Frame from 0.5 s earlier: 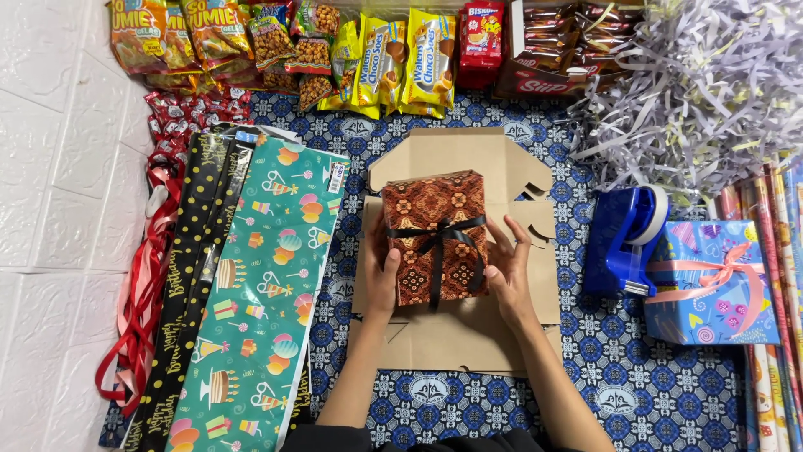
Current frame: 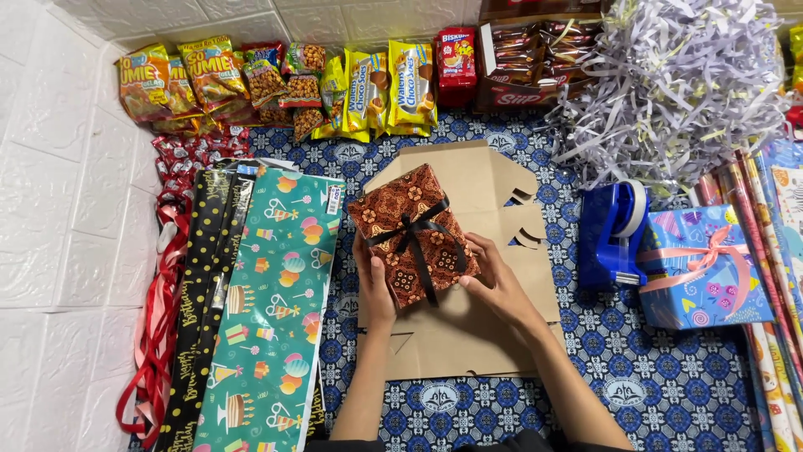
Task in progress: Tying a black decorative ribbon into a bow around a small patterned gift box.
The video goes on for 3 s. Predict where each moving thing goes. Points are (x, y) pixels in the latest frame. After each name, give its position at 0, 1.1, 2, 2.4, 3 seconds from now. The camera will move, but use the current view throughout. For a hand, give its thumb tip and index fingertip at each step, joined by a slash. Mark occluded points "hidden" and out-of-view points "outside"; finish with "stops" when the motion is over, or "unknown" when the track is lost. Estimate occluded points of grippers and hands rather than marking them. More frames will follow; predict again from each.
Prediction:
brown patterned gift box with black bow: (413, 236) outside (760, 276) (761, 270) (754, 265)
left hand: (370, 260)/(358, 227) (390, 255)/(378, 225) (401, 255)/(395, 227) (402, 255)/(396, 227) (407, 253)/(403, 227)
right hand: (460, 283)/(465, 236) outside (725, 357)/outside (700, 323)/outside (676, 309)/outside

